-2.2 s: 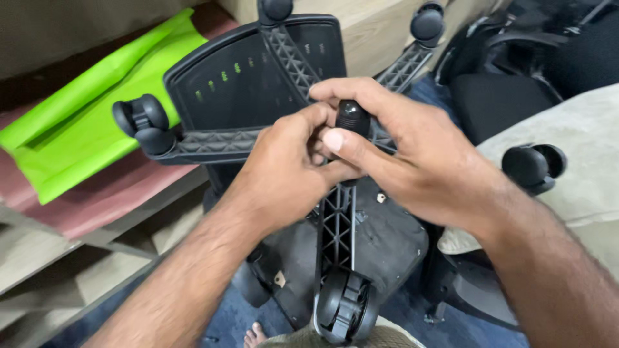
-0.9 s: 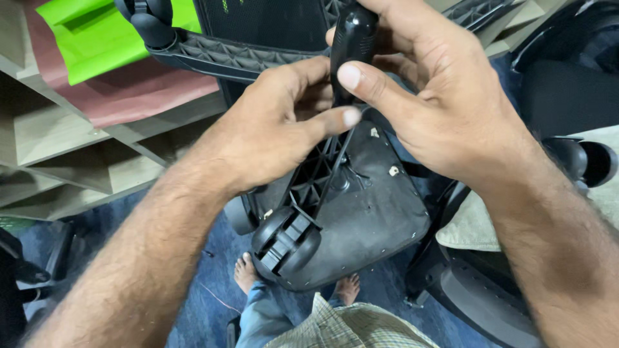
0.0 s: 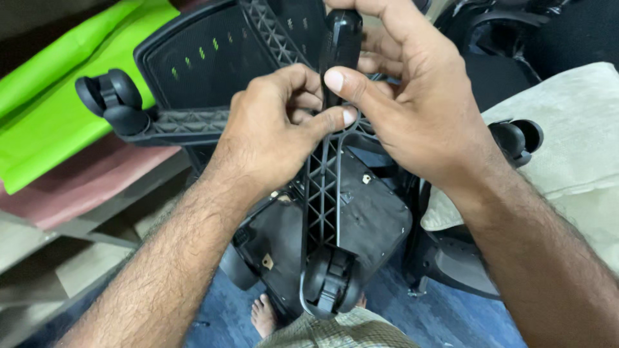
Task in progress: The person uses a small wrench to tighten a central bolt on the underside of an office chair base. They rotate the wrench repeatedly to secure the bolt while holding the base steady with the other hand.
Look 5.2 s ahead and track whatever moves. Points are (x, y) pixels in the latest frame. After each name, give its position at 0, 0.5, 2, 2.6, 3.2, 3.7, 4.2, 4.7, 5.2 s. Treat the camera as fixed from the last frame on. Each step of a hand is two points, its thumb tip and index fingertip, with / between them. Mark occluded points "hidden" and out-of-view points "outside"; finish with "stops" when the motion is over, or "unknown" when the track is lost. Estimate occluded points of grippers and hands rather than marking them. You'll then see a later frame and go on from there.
black-handled screwdriver-style wrench: (339, 53) (322, 78) (333, 78) (325, 86) (329, 90) (332, 85) (324, 85) stops
left hand: (347, 121)/(311, 121) (330, 140)/(327, 125) (341, 127)/(327, 100) (334, 139)/(311, 128) (329, 134)/(324, 104) (326, 138)/(314, 111) (327, 142)/(310, 115) (327, 140)/(322, 105) (328, 132)/(317, 102)
right hand: (336, 79)/(336, 8) (313, 99)/(306, 26) (328, 103)/(299, 42) (311, 99)/(298, 62) (320, 101)/(302, 46) (313, 90)/(305, 61) (313, 85)/(297, 39) (304, 90)/(289, 53) (306, 95)/(293, 41)

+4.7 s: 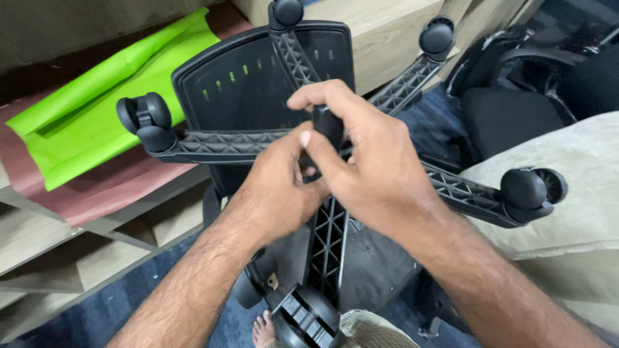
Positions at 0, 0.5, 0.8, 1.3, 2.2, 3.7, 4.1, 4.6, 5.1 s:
black-handled screwdriver-style wrench: (327, 129) (329, 129) (326, 131) (328, 124) (330, 127) (360, 122) (360, 124) (337, 121) (332, 120)
left hand: (333, 179)/(332, 145) (333, 173)/(327, 143) (319, 164)/(316, 139) (331, 163)/(320, 153) (348, 177)/(330, 153) (367, 181)/(349, 164) (357, 180)/(354, 166) (342, 175)/(338, 159) (344, 169)/(348, 132)
right hand: (311, 138)/(300, 104) (313, 142)/(305, 93) (308, 149)/(303, 97) (319, 148)/(314, 91) (325, 150)/(316, 90) (356, 142)/(357, 80) (354, 151)/(354, 87) (326, 147)/(323, 77) (322, 144)/(322, 81)

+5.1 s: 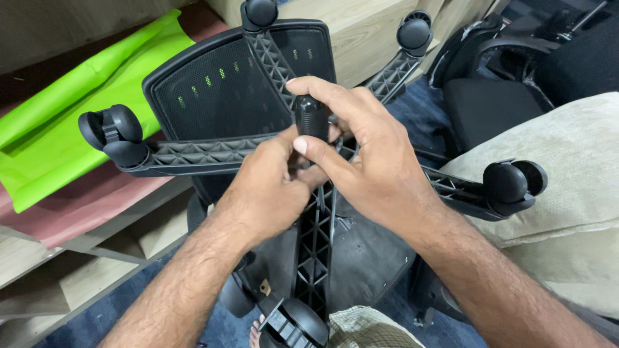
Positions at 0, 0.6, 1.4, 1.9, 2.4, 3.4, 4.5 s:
black-handled screwdriver-style wrench: (311, 122) (322, 123) (326, 121) (322, 119) (322, 117) (306, 125) (323, 118)
left hand: (327, 170)/(329, 133) (328, 173)/(317, 160) (318, 164)/(305, 161) (324, 169)/(310, 159) (329, 161)/(312, 153) (329, 177)/(321, 142) (343, 168)/(328, 137)
right hand: (303, 147)/(299, 84) (316, 141)/(305, 82) (311, 141)/(310, 93) (309, 138)/(302, 93) (312, 139)/(302, 101) (282, 130)/(274, 84) (328, 138)/(306, 86)

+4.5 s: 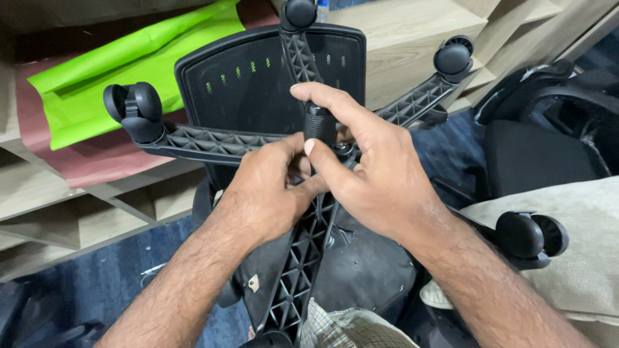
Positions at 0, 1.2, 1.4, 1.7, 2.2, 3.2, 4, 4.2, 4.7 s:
black-handled screwdriver-style wrench: (319, 127) (317, 130) (314, 133) (312, 133) (303, 139) (318, 132) (308, 124) (305, 125) (300, 127)
left hand: (332, 182)/(326, 147) (324, 180)/(335, 117) (316, 181)/(298, 123) (320, 191)/(327, 151) (321, 181)/(314, 149) (313, 188)/(321, 162) (312, 174)/(307, 147) (311, 180)/(291, 168) (291, 186)/(284, 178)
right hand: (314, 149)/(302, 91) (304, 153)/(296, 82) (289, 158)/(291, 97) (298, 163)/(295, 80) (290, 167)/(292, 93) (306, 167)/(311, 79) (294, 155)/(297, 73) (281, 144)/(286, 95) (271, 152)/(274, 96)

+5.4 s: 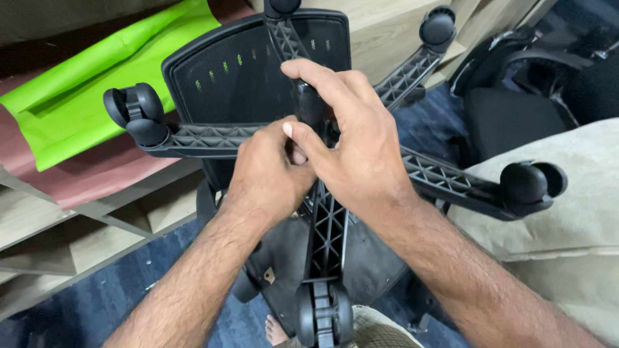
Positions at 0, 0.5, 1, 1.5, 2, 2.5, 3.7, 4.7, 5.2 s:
black-handled screwdriver-style wrench: (309, 107) (321, 108) (321, 107) (321, 101) (336, 96) (332, 95) (319, 108) stops
left hand: (306, 157)/(297, 152) (316, 162)/(310, 155) (322, 164)/(310, 154) (338, 156)/(327, 135) (346, 147)/(339, 135) (338, 149)/(337, 131) (335, 160)/(333, 128) (333, 166)/(329, 137) (324, 170)/(311, 155)
right hand: (295, 131)/(295, 68) (301, 129)/(310, 67) (320, 119)/(316, 66) (327, 118)/(316, 65) (337, 112)/(331, 60) (327, 110)/(320, 66) (303, 132)/(299, 67) (290, 129)/(290, 70) (290, 131)/(290, 66)

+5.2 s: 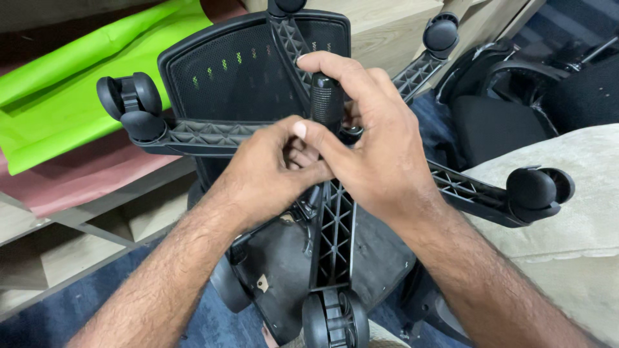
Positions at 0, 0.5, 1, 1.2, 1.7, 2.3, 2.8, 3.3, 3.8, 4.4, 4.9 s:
black-handled screwdriver-style wrench: (326, 103) (324, 67) (321, 102) (321, 94) (324, 90) (322, 89) (328, 91) (337, 87) (334, 87) (323, 88) (323, 92)
left hand: (331, 170)/(316, 155) (327, 145)/(326, 129) (325, 157)/(319, 144) (329, 150)/(325, 130) (333, 152)/(326, 127) (328, 146)/(325, 132) (332, 144)/(325, 134) (333, 143)/(326, 133) (342, 153)/(326, 132) (334, 147)/(327, 132) (324, 151)/(317, 139)
right hand: (301, 127)/(306, 58) (321, 93)/(322, 0) (307, 119)/(303, 63) (308, 108)/(302, 48) (302, 96)/(300, 46) (304, 99)/(304, 46) (310, 101)/(305, 46) (315, 102)/(325, 40) (315, 107)/(317, 44) (305, 106)/(308, 39) (296, 109)/(302, 42)

